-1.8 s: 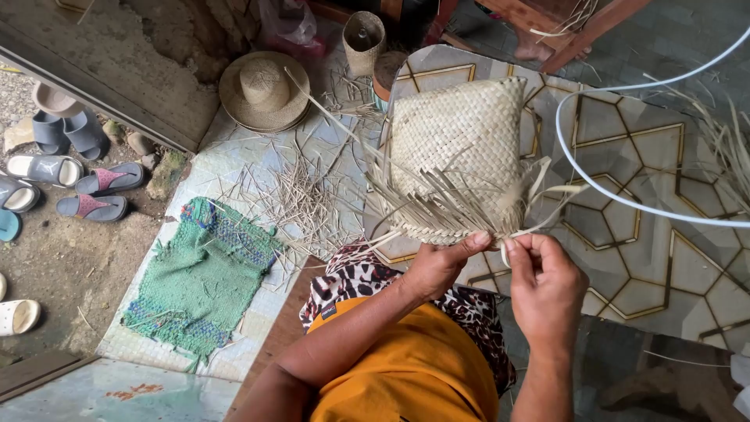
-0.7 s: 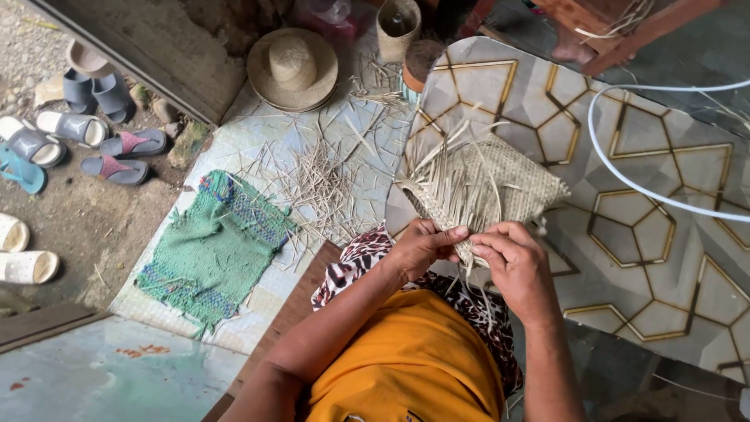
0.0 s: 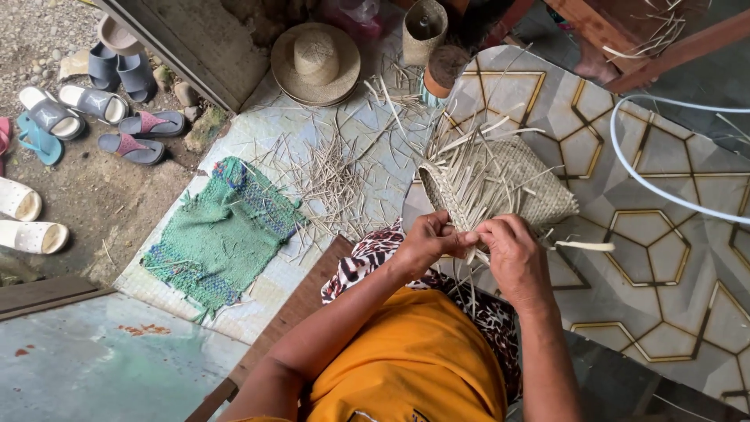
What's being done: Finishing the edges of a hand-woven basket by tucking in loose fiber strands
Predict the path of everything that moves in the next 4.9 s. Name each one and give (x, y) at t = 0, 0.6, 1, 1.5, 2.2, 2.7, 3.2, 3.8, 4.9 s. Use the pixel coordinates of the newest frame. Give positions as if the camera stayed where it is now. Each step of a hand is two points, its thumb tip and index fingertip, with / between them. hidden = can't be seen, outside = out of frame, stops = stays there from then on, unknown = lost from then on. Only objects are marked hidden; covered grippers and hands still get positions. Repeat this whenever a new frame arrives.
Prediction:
half-finished woven straw basket: (492, 191) (481, 188) (477, 198) (477, 201) (511, 173) (528, 168) (543, 163) (547, 155) (534, 137)
left hand: (477, 237)/(457, 234) (470, 238)/(441, 238) (472, 245)/(440, 242) (476, 251)/(448, 247) (485, 205)/(453, 203) (505, 213)/(475, 207) (537, 207)/(510, 218) (529, 210)/(494, 220) (535, 205)/(535, 207)
right hand: (477, 234)/(479, 230) (470, 204)/(479, 201) (479, 194)/(491, 198) (489, 190)/(499, 195) (579, 215)/(564, 216) (518, 220)/(528, 204) (550, 213)/(556, 213) (569, 213)/(575, 206) (585, 225)/(581, 213)

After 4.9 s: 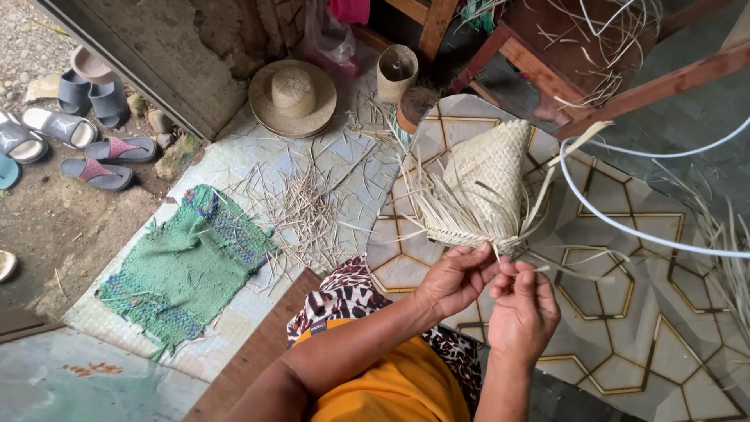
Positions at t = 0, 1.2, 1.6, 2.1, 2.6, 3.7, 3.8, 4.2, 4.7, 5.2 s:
half-finished woven straw basket: (483, 188) (483, 171) (488, 167) (496, 167) (500, 175) (476, 169) (473, 172) (474, 178) (497, 222) (487, 229)
left hand: (486, 250)/(486, 252) (489, 259)/(486, 257) (492, 264)/(484, 269) (494, 271)/(456, 286) (492, 266)/(487, 274) (495, 269)/(498, 263) (489, 267)/(497, 263) (486, 268)/(486, 275) (486, 276)/(461, 292) (491, 279)/(464, 288)
right hand: (528, 271)/(525, 260) (513, 273)/(516, 267) (518, 273)/(513, 272) (521, 276)/(517, 281) (522, 278)/(518, 283) (516, 273)/(518, 271) (514, 280)/(516, 274) (510, 279)/(509, 280) (528, 284)/(522, 266) (487, 272)/(488, 271)

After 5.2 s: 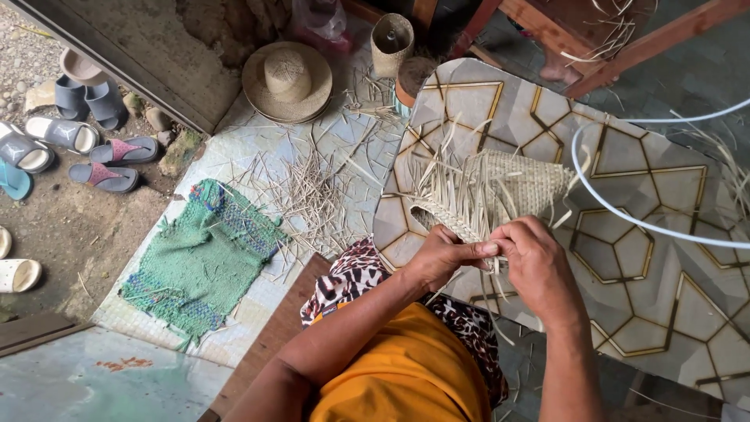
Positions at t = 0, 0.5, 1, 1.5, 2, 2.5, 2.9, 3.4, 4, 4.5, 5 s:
half-finished woven straw basket: (492, 197) (475, 202) (476, 204) (477, 174) (474, 164) (455, 151) (470, 167) (456, 152) (506, 186) (501, 302) (486, 312)
left hand: (499, 249)/(472, 260) (493, 254)/(466, 257) (482, 249)/(442, 258) (485, 224)/(453, 248) (481, 221)/(475, 231) (478, 228)/(475, 226) (482, 229)/(475, 236) (491, 237)/(486, 230) (512, 328)/(517, 332) (541, 292)/(587, 277) (523, 309)/(554, 272)
right hand: (494, 241)/(496, 241) (483, 201)/(493, 199) (489, 187)/(496, 188) (496, 239)/(507, 232) (494, 236)/(497, 236) (506, 239)/(511, 238) (512, 234)/(519, 234) (511, 234)/(523, 228) (544, 259)/(577, 257) (560, 292)/(583, 260) (563, 282)/(571, 265)

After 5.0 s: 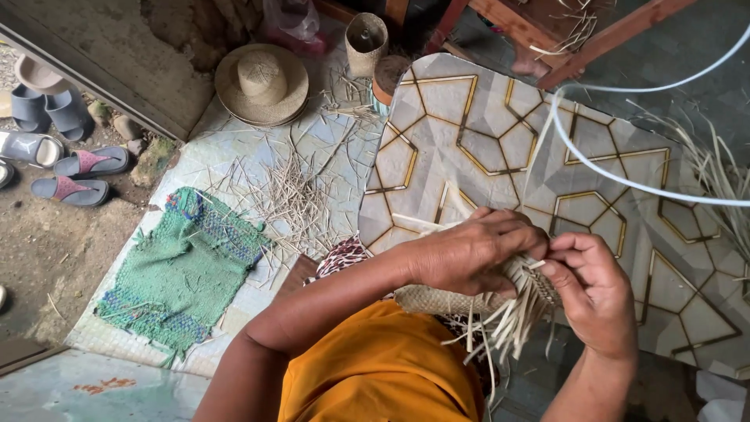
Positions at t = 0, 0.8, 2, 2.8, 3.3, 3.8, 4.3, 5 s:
half-finished woven straw basket: (475, 300) (460, 309) (459, 323) (453, 322) (461, 325) (468, 320) stops
left hand: (510, 294)/(537, 255) (528, 284)/(536, 268) (525, 309)/(529, 281) (520, 288)/(522, 282) (540, 292)/(545, 268) (544, 291)/(560, 262) (536, 285)/(554, 259) (532, 289)/(547, 272)
right hand: (546, 265)/(553, 248) (547, 264)/(558, 253) (537, 284)/(543, 275) (544, 290)/(548, 282) (563, 288)/(573, 281) (573, 288)/(569, 281) (565, 281)/(566, 279) (549, 290)/(555, 283)

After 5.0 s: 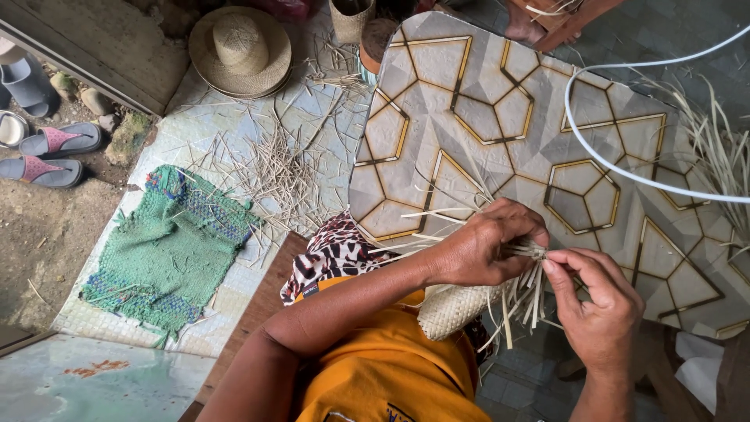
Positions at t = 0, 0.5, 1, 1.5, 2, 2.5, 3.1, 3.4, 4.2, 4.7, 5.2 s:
left hand: (530, 262)/(546, 244) (531, 265)/(545, 246) (530, 265)/(546, 249) (526, 265)/(546, 248) (527, 260)/(535, 252) (529, 260)/(536, 255) (524, 263)/(542, 257) (519, 263)/(537, 257) (515, 262)/(530, 250) (510, 259)/(517, 239) (509, 260)/(520, 245)
right hand: (548, 263)/(554, 256) (553, 266)/(551, 258) (564, 267)/(548, 258) (562, 261)/(546, 253) (547, 267)/(546, 258) (544, 267)/(544, 255) (543, 267)/(547, 247) (535, 264)/(544, 251) (542, 257)/(535, 249) (545, 261)/(529, 249) (548, 261)/(529, 252)

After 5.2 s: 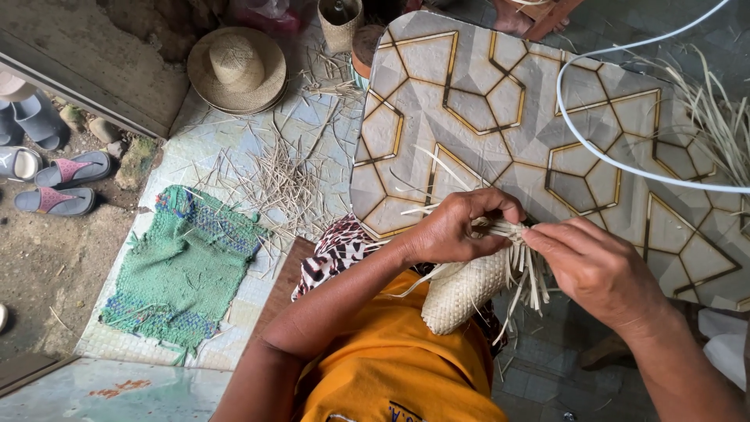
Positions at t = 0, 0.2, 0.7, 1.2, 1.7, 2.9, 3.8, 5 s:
half-finished woven straw basket: (466, 281) (469, 281) (473, 282) (471, 282) (471, 284) (474, 285) (478, 295) (473, 283)
left hand: (507, 240)/(516, 224) (507, 241)/(515, 223) (507, 240)/(518, 223) (506, 241)/(520, 229) (503, 241)/(516, 230) (506, 242)/(520, 220) (515, 253)/(530, 241) (490, 241)/(494, 221)
right hand: (545, 238)/(526, 230) (543, 238)/(526, 233) (562, 238)/(525, 235) (552, 240)/(519, 227) (557, 248)/(518, 236) (530, 246)/(538, 237) (560, 269)/(544, 253) (520, 236)/(503, 229)

